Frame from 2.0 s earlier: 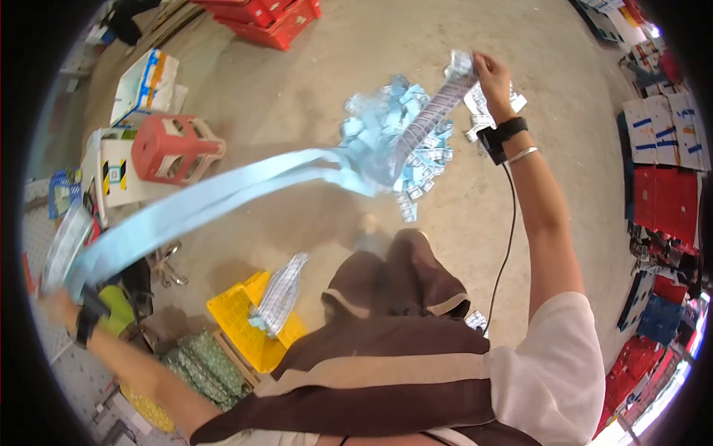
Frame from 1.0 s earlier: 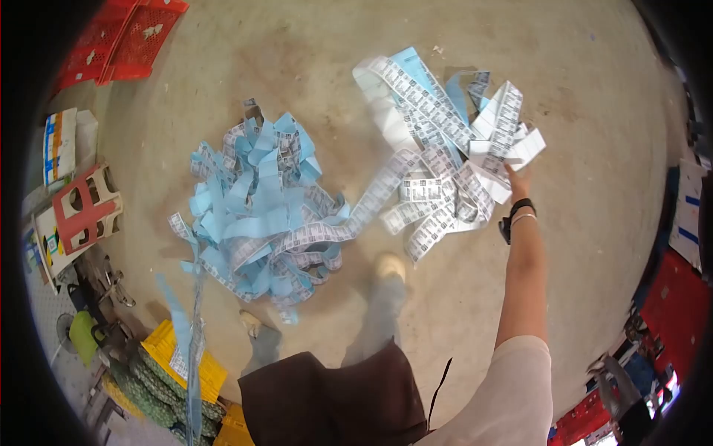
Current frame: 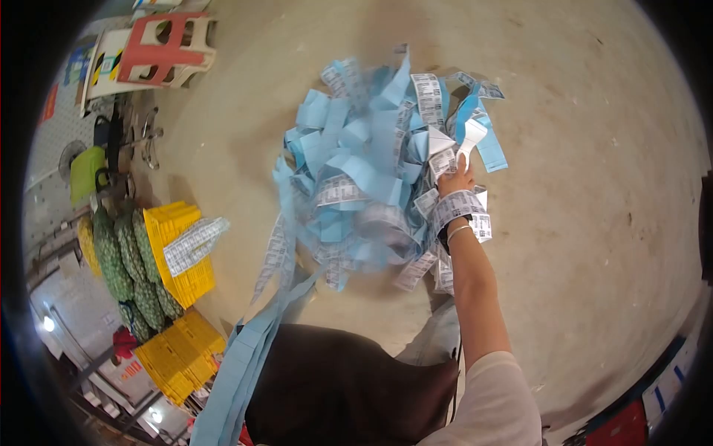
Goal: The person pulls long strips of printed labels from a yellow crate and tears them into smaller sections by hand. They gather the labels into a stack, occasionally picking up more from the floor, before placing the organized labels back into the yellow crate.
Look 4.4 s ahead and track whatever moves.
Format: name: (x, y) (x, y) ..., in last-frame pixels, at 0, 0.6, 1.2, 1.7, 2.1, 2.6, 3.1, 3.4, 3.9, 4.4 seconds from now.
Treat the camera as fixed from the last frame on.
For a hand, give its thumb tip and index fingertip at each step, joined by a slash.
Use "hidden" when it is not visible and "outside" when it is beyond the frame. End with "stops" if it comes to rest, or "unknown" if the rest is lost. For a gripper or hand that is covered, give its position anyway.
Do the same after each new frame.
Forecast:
bunch of blue-backed label strips: (247, 362) (277, 420) outside (118, 423) (89, 352) (81, 330) (82, 330) (83, 332) stops
loose heap of white label strips: (457, 173) (388, 180) hidden hidden hidden hidden hidden hidden hidden hidden
right hand: (443, 174)/(460, 151) (400, 192)/(406, 181) (159, 317)/(164, 316) (104, 403)/(112, 406) (81, 343)/(82, 341) (79, 327)/(79, 322) (77, 320)/(77, 318) (75, 324)/(74, 320) (78, 330)/(76, 326) (77, 333)/(74, 330)

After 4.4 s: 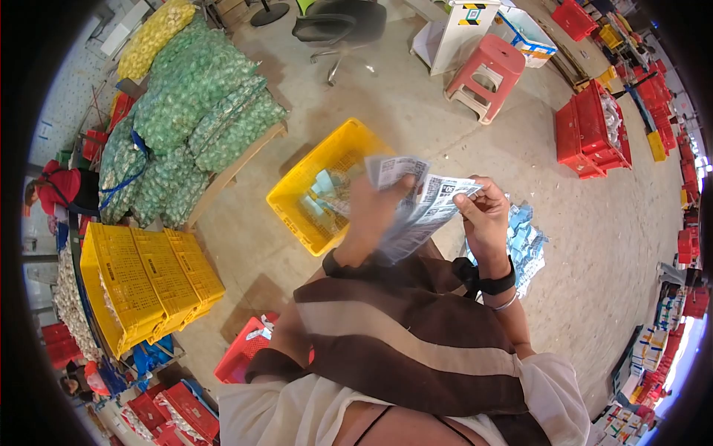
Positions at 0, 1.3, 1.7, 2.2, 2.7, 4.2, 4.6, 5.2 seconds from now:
bunch of blue-backed label strips: (421, 212) (442, 235) (449, 252) (442, 237) (440, 241) (459, 263) (392, 121) (402, 113)
thick bundle of printed label strips: (396, 213) (396, 213) (396, 213) (396, 213) (380, 207) (236, 96) (280, 79) (224, 60)
left hand: (412, 178)/(411, 169) (443, 231)/(444, 209) (430, 205)/(429, 204) (412, 211)/(416, 203) (406, 219)/(406, 218) unknown
right hand: (457, 198)/(465, 184) (438, 232)/(433, 224) (485, 254)/(475, 255) (492, 254)/(489, 260) (488, 254)/(484, 258) (567, 187)/(536, 172) (390, 66)/(377, 59) (414, 58)/(389, 53)

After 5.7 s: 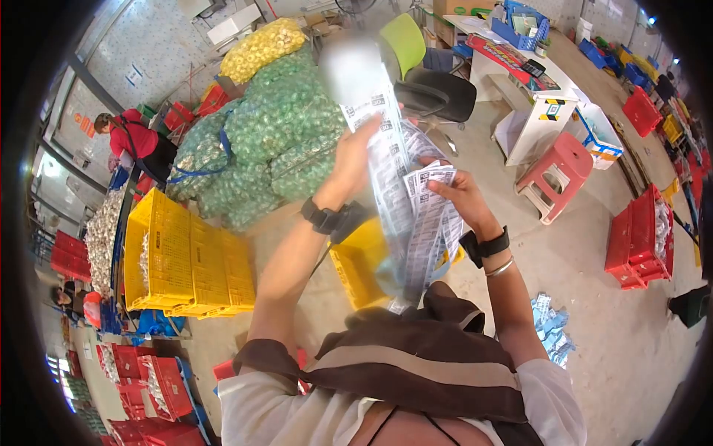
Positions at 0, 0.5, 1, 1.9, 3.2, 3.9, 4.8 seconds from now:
bunch of blue-backed label strips: (427, 229) (438, 229) (422, 230) (427, 223) (429, 219) (434, 231) (460, 228)
thick bundle of printed label strips: (387, 167) (371, 183) (396, 157) (386, 159) (390, 165) (395, 177) (399, 191)
left hand: (377, 116)/(396, 108) (350, 136)/(367, 130) (387, 149)/(416, 145) (417, 181)/(412, 158) (424, 191)/(432, 183) (419, 206)/(428, 195) (428, 204)/(421, 181)
right hand: (429, 189)/(421, 177) (466, 198)/(460, 186) (444, 182)/(425, 163) (443, 186)/(447, 164) (451, 179)/(451, 184) (446, 206)/(442, 205) (476, 200)/(479, 197)

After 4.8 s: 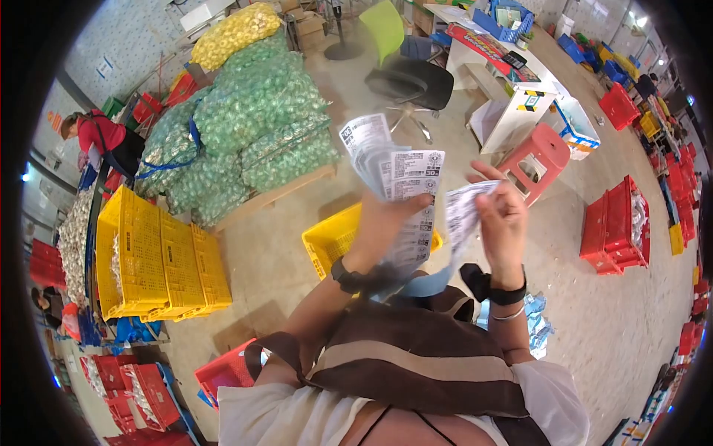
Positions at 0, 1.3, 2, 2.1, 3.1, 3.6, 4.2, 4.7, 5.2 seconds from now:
bunch of blue-backed label strips: (462, 223) (449, 211) (480, 211) (508, 209) (478, 209) (442, 222) (436, 232) (458, 233) (468, 214)
left hand: (427, 198)/(417, 173) (436, 205)/(423, 184) (426, 199)/(416, 181) (421, 195)/(411, 178) (420, 199)/(412, 186) (445, 208)/(435, 186) (435, 208)/(425, 184) (424, 204)/(417, 187) (421, 198)/(420, 188)
right hand: (479, 194)/(482, 192) (463, 191)/(458, 190) (511, 186)/(507, 185) (521, 186)/(518, 186) (512, 182)/(507, 176) (462, 205)/(461, 201) (455, 212)/(461, 205) (482, 209)/(487, 192) (502, 190)/(506, 184)

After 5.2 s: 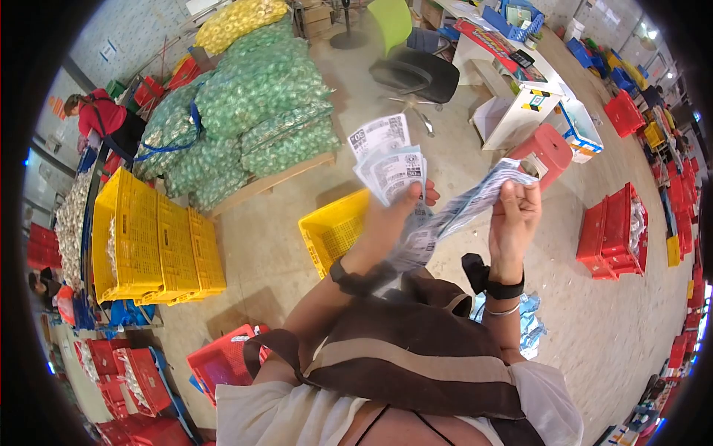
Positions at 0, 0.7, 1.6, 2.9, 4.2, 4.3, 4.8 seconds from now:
bunch of blue-backed label strips: (468, 206) (467, 207) (430, 239) (459, 225) (452, 210) (459, 212) (443, 224)
thick bundle of printed label strips: (394, 173) (388, 170) (395, 171) (379, 169) (396, 163) (378, 163) (382, 165)
left hand: (421, 187)/(420, 177) (421, 185)/(418, 175) (430, 198)/(417, 172) (411, 179)/(400, 162) (425, 189)/(417, 164) (415, 181)/(410, 164) (417, 188)/(411, 167)
right hand: (504, 184)/(508, 178) (505, 182)/(514, 176) (448, 215)/(448, 209) (510, 192)/(508, 179) (482, 185)/(480, 175) (505, 185)/(501, 174) (462, 208)/(464, 191)

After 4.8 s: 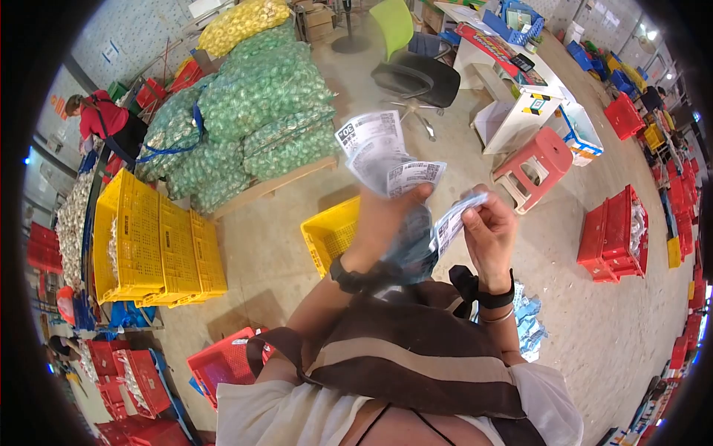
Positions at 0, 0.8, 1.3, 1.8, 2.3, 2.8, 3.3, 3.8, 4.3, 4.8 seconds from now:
bunch of blue-backed label strips: (448, 225) (428, 229) (455, 224) (463, 221) (444, 215) (434, 221) (461, 218) (465, 206) (457, 203) (453, 202)
thick bundle of printed label strips: (388, 167) (388, 167) (385, 167) (376, 160) (404, 162) (399, 159) (380, 159) (379, 155) (392, 153) (448, 193)
left hand: (422, 190)/(416, 170) (432, 204)/(421, 182) (427, 191)/(409, 168) (406, 169)/(404, 160) (435, 183)/(419, 164) (431, 186)/(422, 163) (410, 171)/(402, 152) (406, 165)/(406, 159) (410, 171)/(409, 162) (440, 196)/(450, 167)
right hand: (467, 210)/(469, 193) (449, 212)/(449, 198) (483, 195)/(483, 171) (517, 187)/(514, 173) (474, 188)/(472, 179) (460, 194)/(460, 177) (504, 189)/(505, 176) (512, 175)/(516, 166) (495, 177)/(500, 166) (486, 170)/(491, 158)

